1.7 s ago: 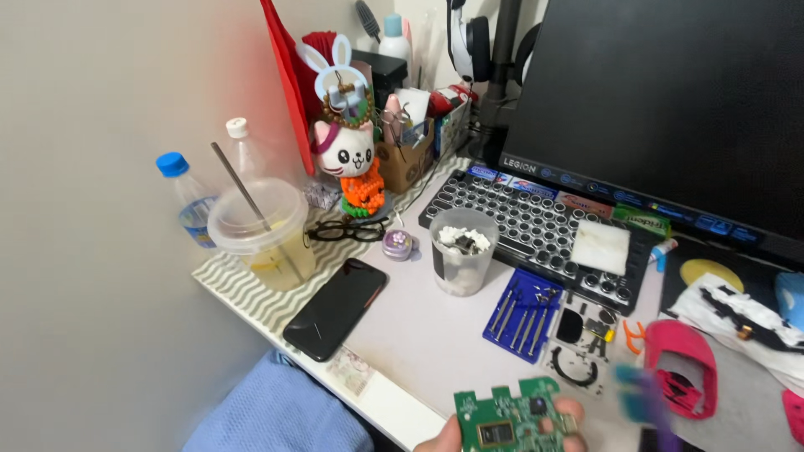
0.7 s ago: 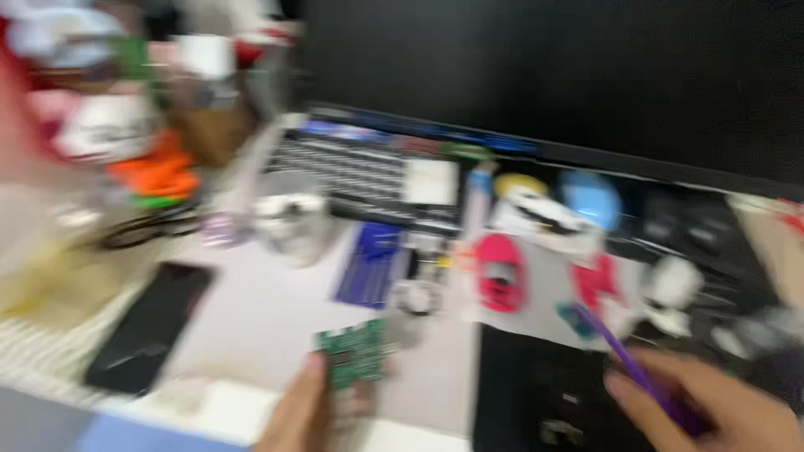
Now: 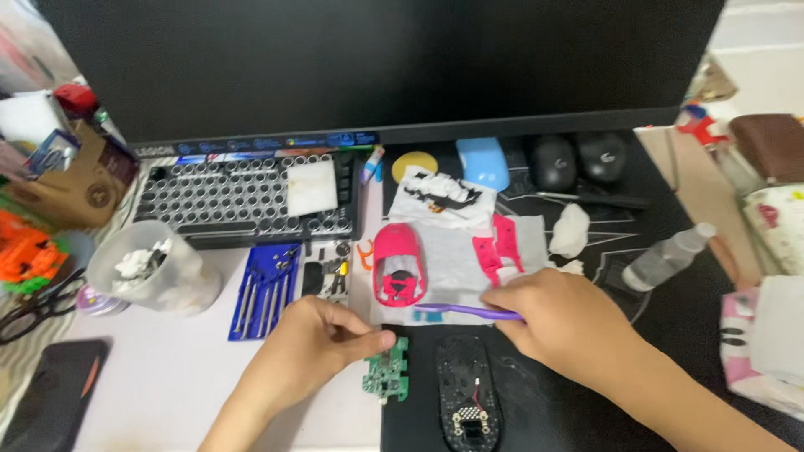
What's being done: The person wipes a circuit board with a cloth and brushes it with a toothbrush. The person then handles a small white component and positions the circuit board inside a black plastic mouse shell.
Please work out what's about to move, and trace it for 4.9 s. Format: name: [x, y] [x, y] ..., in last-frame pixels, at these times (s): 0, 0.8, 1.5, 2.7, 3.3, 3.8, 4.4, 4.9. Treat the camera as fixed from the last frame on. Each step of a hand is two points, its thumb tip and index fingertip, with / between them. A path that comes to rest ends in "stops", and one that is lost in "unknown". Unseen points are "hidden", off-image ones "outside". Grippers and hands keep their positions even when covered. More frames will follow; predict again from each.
purple toothbrush: [492, 313] [434, 360] outside [337, 444] outside outside outside [489, 330]
small white tissue wad: hidden [326, 438] outside outside outside outside outside [292, 434]
small clear plastic sensor lens: hidden [391, 383] outside hidden outside hidden hidden hidden
left hand: [390, 337]/[388, 348] [374, 411]/[382, 368] outside outside/[193, 451] outside outside/[234, 447] [233, 446]/[236, 421] [271, 405]/[285, 393]
right hand: [500, 322]/[482, 300] [408, 378]/[398, 394] outside/[377, 429] [369, 431]/[368, 425] outside outside/[320, 443] outside [507, 331]/[503, 316]

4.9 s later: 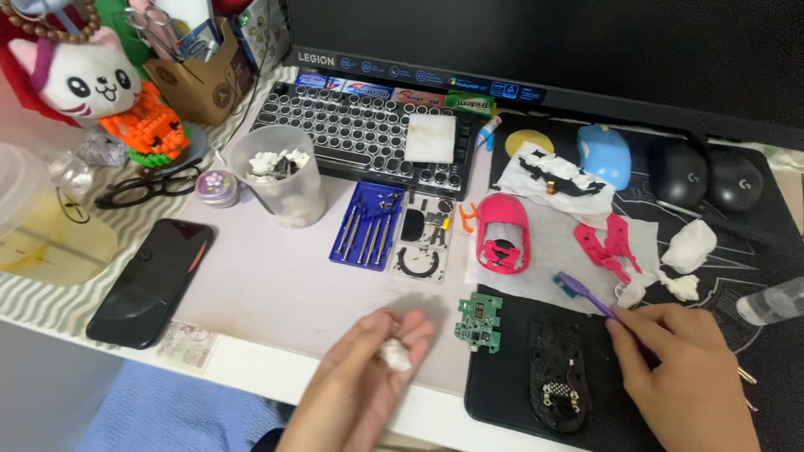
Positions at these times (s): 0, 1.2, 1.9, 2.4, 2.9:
purple toothbrush: [612, 315] [636, 340] stops
small white tissue wad: [396, 355] [463, 362] [477, 396] [476, 402] [478, 409]
left hand: [381, 324]/[394, 318] [468, 383]/[442, 282] [480, 417]/[442, 281] [478, 422]/[438, 278] [483, 418]/[422, 271]
right hand: [618, 324]/[616, 309] [470, 381]/[469, 397] [505, 407]/[541, 395] [500, 400]/[560, 389] [498, 400]/[588, 401]

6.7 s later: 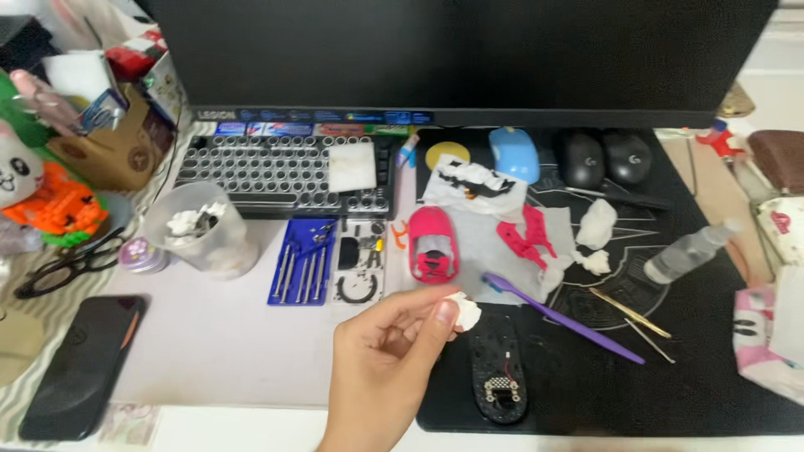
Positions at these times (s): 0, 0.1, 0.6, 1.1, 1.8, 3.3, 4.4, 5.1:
green circuit board: hidden hidden hidden hidden hidden [423, 327] [497, 341] [500, 342]
small white tissue wad: [462, 311] [482, 315] [520, 301] [531, 311] [495, 314] hidden [360, 339] [360, 339]
small clear plastic sensor lens: hidden hidden hidden hidden hidden [509, 330] [507, 350] [504, 350]
left hand: [449, 311]/[457, 291] [464, 315]/[469, 291] [506, 328]/[508, 297] [508, 329]/[516, 301] [489, 329]/[493, 308] [447, 362]/[433, 281] [498, 360]/[495, 320] [499, 363]/[497, 320]

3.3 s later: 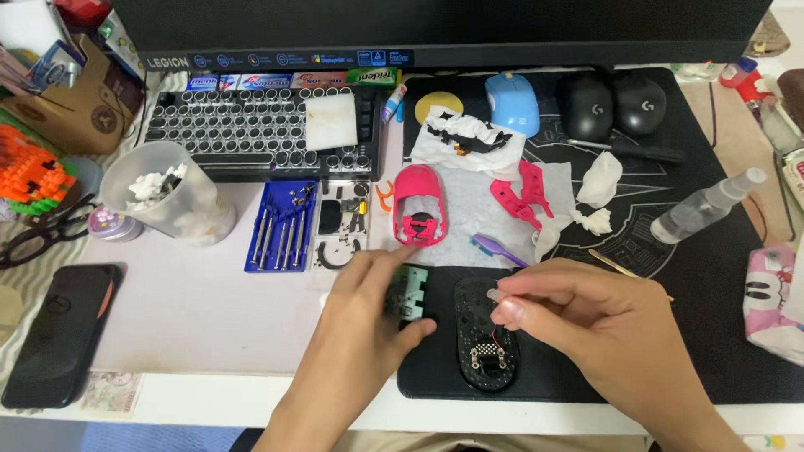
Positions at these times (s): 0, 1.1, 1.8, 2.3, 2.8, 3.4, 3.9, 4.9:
green circuit board: [407, 293] [482, 307] [484, 308] [495, 312] [503, 323] [526, 357] [514, 366] [524, 337]
small clear plastic sensor lens: [498, 295] [488, 318] [485, 318] [487, 321] [486, 331] hidden hidden [513, 331]
left hand: [432, 329]/[417, 243] [482, 328]/[481, 284] [484, 331]/[484, 284] [487, 335]/[487, 300] [477, 335]/[479, 313] [508, 369]/[500, 338] [498, 372]/[493, 354] [498, 370]/[513, 312]
right hand: [504, 311]/[499, 293] [493, 339]/[494, 340] [508, 324]/[498, 329] [510, 337]/[508, 345] [495, 339]/[543, 306] [514, 364]/[532, 344] [505, 372]/[518, 350] [530, 327]/[509, 291]

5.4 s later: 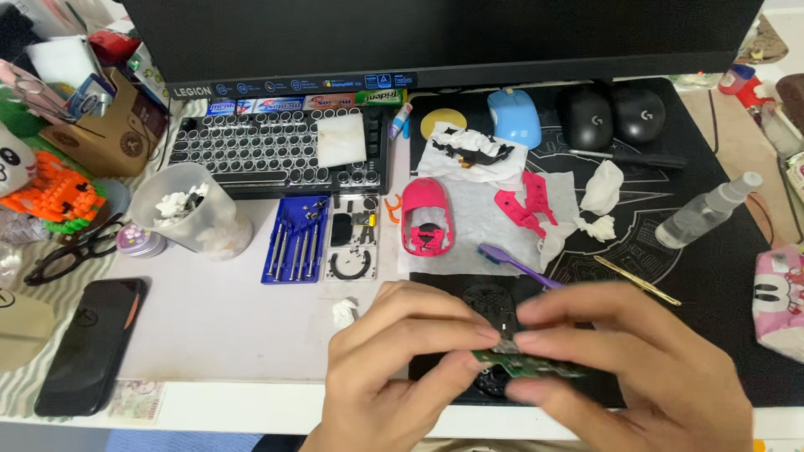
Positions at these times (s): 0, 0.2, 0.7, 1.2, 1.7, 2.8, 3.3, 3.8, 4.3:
green circuit board: [528, 363] [534, 380] [538, 401] [552, 374] [554, 378] [543, 373] [534, 370] [526, 360] [522, 354]
small clear plastic sensor lens: [505, 347] [516, 363] [522, 385] [535, 379] [534, 387] [534, 383] [531, 375] [520, 356] [513, 364]
left hand: [482, 351]/[489, 336] [497, 363]/[504, 349] [502, 378]/[514, 370] [492, 373]/[508, 338] [499, 381]/[505, 346] [502, 392]/[499, 342] [502, 401]/[492, 337] [481, 359]/[490, 319] [503, 360]/[502, 324]
right hand: [517, 392]/[519, 332] [547, 383]/[528, 353] [553, 401]/[529, 364] [553, 371]/[598, 374] [553, 385]/[613, 388] [570, 376]/[562, 383] [573, 378]/[551, 368] [579, 372]/[548, 360] [537, 351]/[532, 371]

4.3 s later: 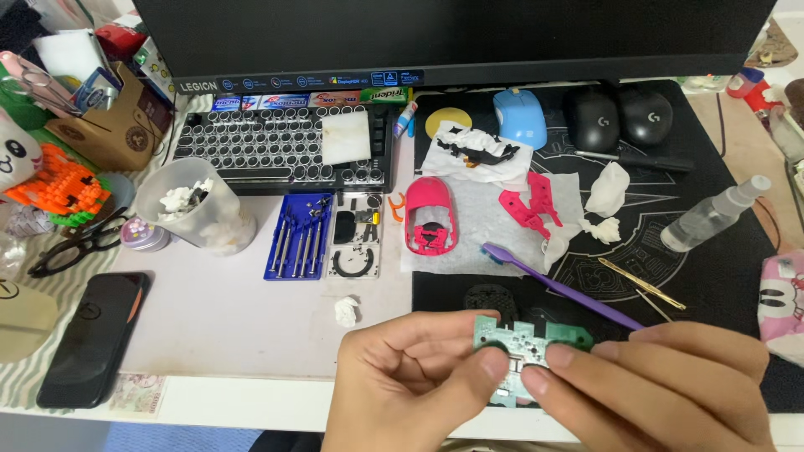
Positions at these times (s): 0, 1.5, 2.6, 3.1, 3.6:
green circuit board: [525, 355] [399, 263] [426, 292] [433, 300] [435, 303]
purple toothbrush: [567, 291] [559, 284] [537, 314] stops
small clear plastic sensor lens: [515, 365] hidden [425, 288] [435, 293] [437, 295]
left hand: [505, 360]/[505, 325] [398, 274]/[384, 234] [437, 305]/[414, 258] [445, 312]/[426, 257] [446, 315]/[428, 259]
right hand: [540, 352]/[535, 373] [561, 297]/[564, 278] [559, 318]/[541, 319] [557, 315]/[555, 313] [563, 307]/[552, 314]

